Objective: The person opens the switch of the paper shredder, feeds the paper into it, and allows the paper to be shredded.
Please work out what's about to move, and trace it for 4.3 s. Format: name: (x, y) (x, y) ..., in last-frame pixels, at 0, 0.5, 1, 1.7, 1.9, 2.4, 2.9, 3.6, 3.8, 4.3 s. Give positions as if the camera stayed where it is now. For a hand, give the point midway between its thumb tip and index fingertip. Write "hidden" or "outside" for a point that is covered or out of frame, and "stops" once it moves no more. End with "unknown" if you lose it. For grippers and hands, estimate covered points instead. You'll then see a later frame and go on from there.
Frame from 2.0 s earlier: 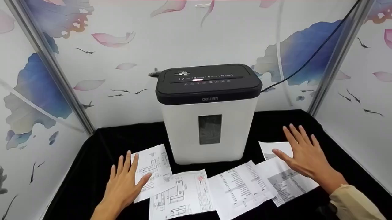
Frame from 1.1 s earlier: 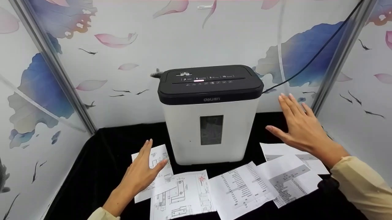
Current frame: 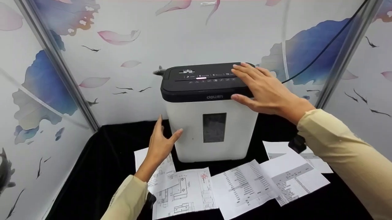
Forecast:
left hand: (175, 122) (177, 116) stops
right hand: (235, 85) (218, 78) (200, 76) (185, 76) (185, 75) (185, 76) (185, 76) (185, 76) stops

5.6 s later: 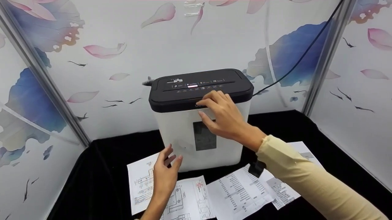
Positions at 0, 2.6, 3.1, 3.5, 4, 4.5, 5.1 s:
paper sheet with printed text columns: (240, 193) (239, 191) (241, 192) (243, 192) (241, 185) (235, 176) (232, 169)
left hand: (179, 150) (226, 213) (225, 210) (225, 211) (221, 201) (213, 191) (209, 182)
right hand: (202, 109) (263, 179) (266, 179) (270, 181) (270, 178) (264, 173) (260, 167)

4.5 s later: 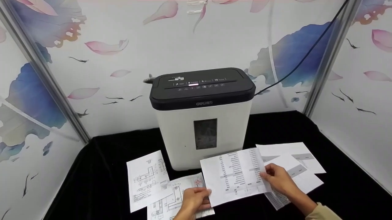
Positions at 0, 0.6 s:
paper sheet with printed text columns: (235, 176) (233, 169)
left hand: (213, 190) (208, 181)

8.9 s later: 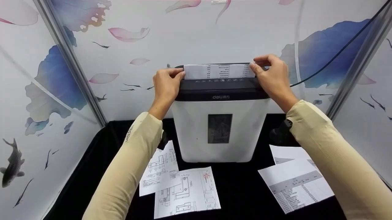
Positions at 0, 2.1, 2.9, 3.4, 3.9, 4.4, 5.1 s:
left hand: (188, 72) (167, 136) (162, 179) (156, 190) (159, 191) (162, 191) (163, 188)
right hand: (254, 63) (209, 128) (207, 155) (212, 166) (212, 171) stops

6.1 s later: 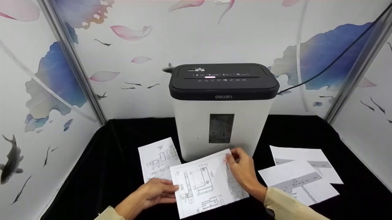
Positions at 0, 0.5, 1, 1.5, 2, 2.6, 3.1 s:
technical drawing sheet with red stamp: (208, 182) (206, 177) (203, 164) (208, 155) (215, 142) (217, 118) hidden
left hand: (182, 186) (180, 177) (177, 165) (181, 154) (186, 143) (187, 119) unknown
right hand: (230, 155) (231, 152) (234, 147) (241, 139) (250, 127) (258, 106) unknown

